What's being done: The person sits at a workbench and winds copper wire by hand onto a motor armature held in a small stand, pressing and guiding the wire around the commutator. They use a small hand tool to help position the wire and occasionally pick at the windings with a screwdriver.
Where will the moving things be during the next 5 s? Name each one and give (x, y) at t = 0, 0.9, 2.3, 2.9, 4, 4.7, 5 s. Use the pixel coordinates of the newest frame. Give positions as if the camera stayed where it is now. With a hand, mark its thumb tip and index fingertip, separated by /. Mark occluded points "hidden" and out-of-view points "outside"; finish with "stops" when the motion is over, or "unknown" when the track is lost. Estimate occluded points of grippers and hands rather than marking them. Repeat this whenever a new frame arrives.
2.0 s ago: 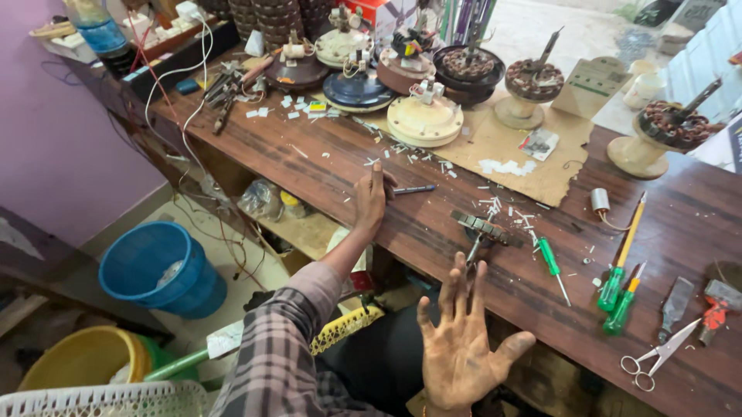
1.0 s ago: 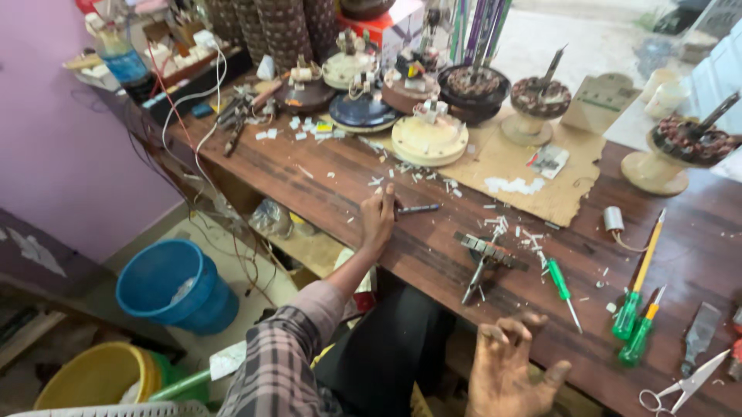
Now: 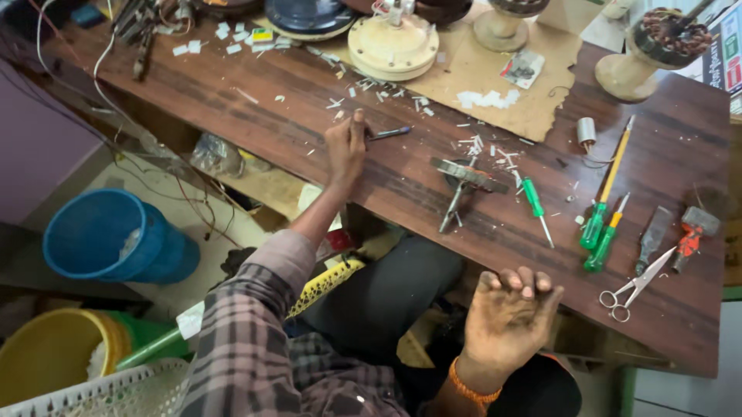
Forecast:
left hand: (359, 107)/(370, 130) (378, 114)/(380, 134) (470, 198)/(476, 174) (473, 200)/(476, 172) (471, 176)/(486, 172) (475, 167)/(487, 164) (474, 181)/(490, 165)
right hand: (564, 291)/(544, 289) (457, 192)/(481, 201) (499, 196)/(501, 192) (511, 187)/(519, 184) (477, 192)/(478, 182) (457, 225)/(452, 214) (454, 226)/(451, 218)

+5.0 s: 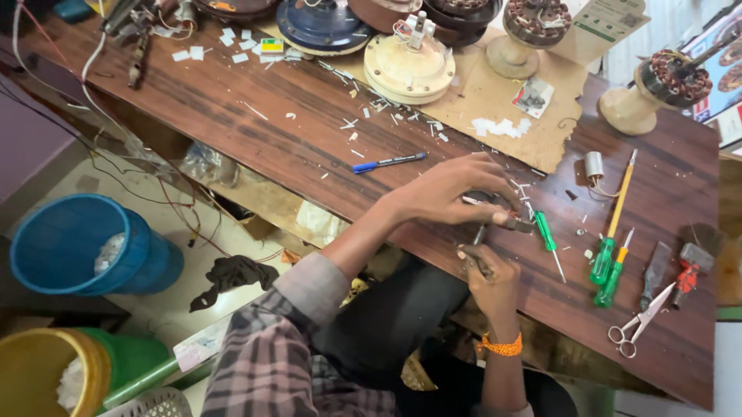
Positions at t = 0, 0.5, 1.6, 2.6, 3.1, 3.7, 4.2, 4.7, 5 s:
left hand: (503, 225)/(517, 207) (493, 232)/(504, 186) (407, 162)/(444, 187) (376, 147)/(409, 133) (371, 148)/(389, 129) (373, 145)/(390, 129) (374, 143)/(389, 128) (397, 153)/(399, 131) (385, 147)/(391, 127)
right hand: (466, 255)/(464, 247) (461, 262)/(462, 257) (480, 279)/(487, 278) (645, 318)/(647, 284) (646, 336)/(647, 290) (641, 339)/(642, 298) (642, 340)/(642, 297) (629, 341)/(632, 302) (623, 324)/(614, 293)

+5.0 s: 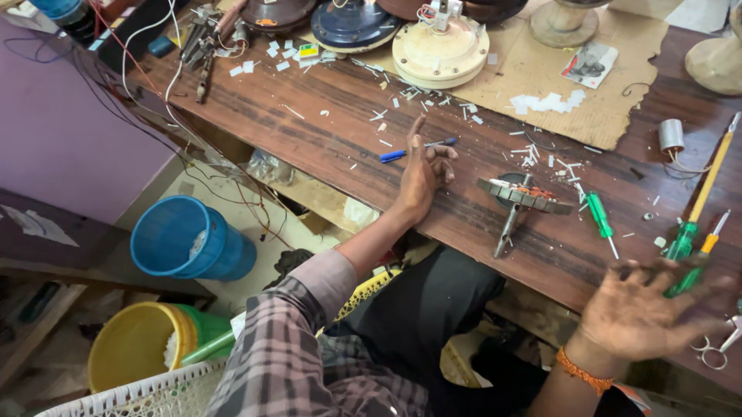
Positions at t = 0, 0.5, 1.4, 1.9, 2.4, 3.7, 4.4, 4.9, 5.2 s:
motor armature with steel shaft and copper windings: (523, 197) (523, 197) (523, 197) (523, 197) (523, 197) (531, 203) (533, 206) stops
left hand: (414, 133)/(424, 113) (422, 138)/(428, 116) (420, 136)/(426, 115) (418, 136)/(424, 115) (424, 139)/(426, 117) (535, 221)/(553, 180) (523, 214)/(534, 188) (526, 217)/(535, 188) (526, 220)/(535, 190)

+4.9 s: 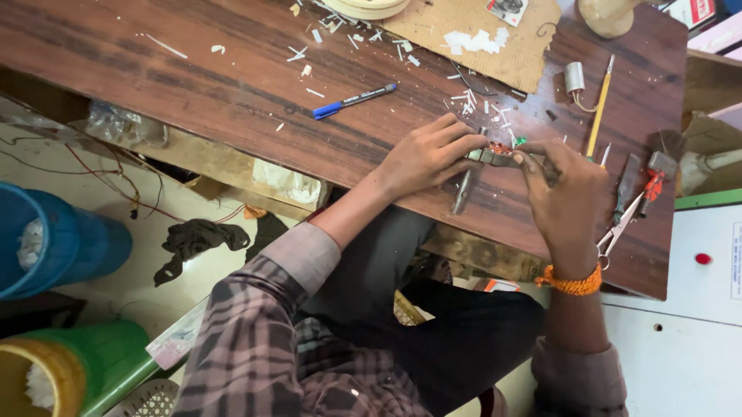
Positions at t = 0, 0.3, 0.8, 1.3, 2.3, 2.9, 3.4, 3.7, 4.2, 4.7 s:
left hand: (474, 167)/(485, 139) (473, 170)/(484, 140) (474, 171)/(481, 144) (475, 170)/(474, 144) (497, 134)/(500, 100) (473, 138)/(489, 133) (497, 167)/(498, 118) (479, 162)/(501, 142) (473, 168)/(484, 142) (504, 138)/(502, 99)
right hand: (518, 155)/(525, 147) (514, 164)/(521, 151) (527, 153)/(530, 144) (528, 160)/(538, 162) (493, 113)/(515, 108) (494, 167)/(499, 156) (491, 198)/(495, 198) (522, 191)/(526, 185) (526, 136)/(531, 132) (504, 116)/(515, 109)

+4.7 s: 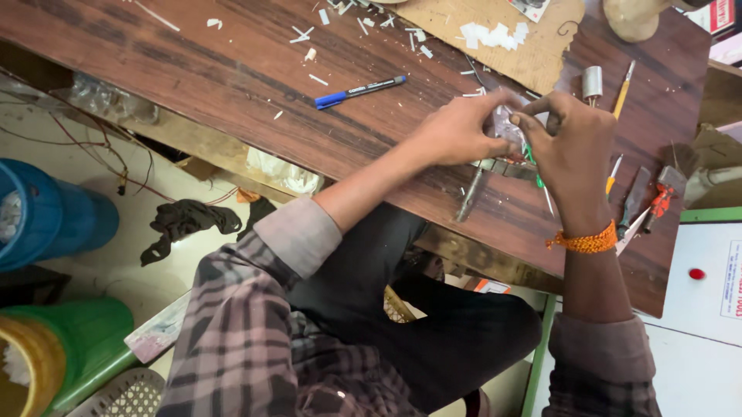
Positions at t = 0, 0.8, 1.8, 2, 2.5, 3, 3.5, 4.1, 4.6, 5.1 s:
left hand: (514, 143)/(515, 101) (491, 185)/(511, 150) (484, 179)/(495, 150) (482, 178)/(493, 149) (483, 177)/(489, 147) (513, 144)/(507, 100) (484, 149)/(498, 139) (490, 150)/(498, 140) (479, 174)/(504, 144) (469, 171)/(493, 141)
right hand: (516, 120)/(528, 112) (474, 210)/(479, 201) (535, 164)/(546, 165) (535, 158)/(545, 157) (540, 141)/(550, 140) (514, 109)/(531, 110) (499, 163)/(515, 159) (465, 199)/(473, 196) (475, 189)/(490, 202) (497, 181)/(498, 191)

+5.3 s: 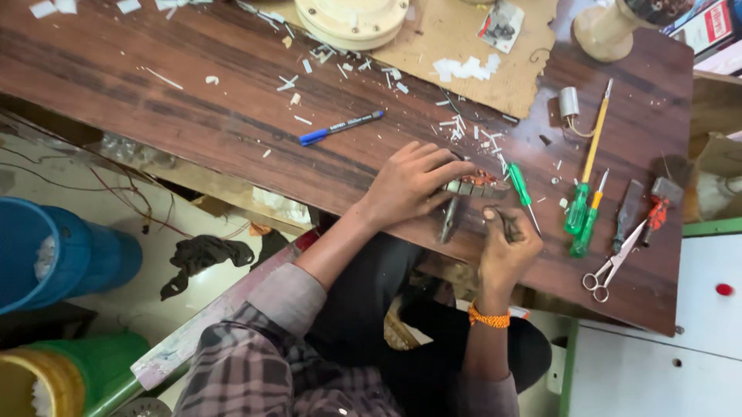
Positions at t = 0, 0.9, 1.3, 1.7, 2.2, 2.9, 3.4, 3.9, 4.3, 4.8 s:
left hand: (451, 198)/(471, 169) (454, 194)/(459, 173) (454, 195)/(459, 174) (475, 186)/(462, 159) (465, 171)/(477, 159) (466, 172)/(475, 161) (467, 200)/(477, 171) stops
right hand: (489, 212)/(493, 214) (505, 176)/(510, 177) (512, 178)/(518, 177) (494, 146)/(508, 145) (482, 183)/(493, 176) (458, 221)/(464, 218) (513, 223)/(513, 214) (505, 189)/(507, 184) (499, 185)/(503, 179) (502, 179)/(505, 177)

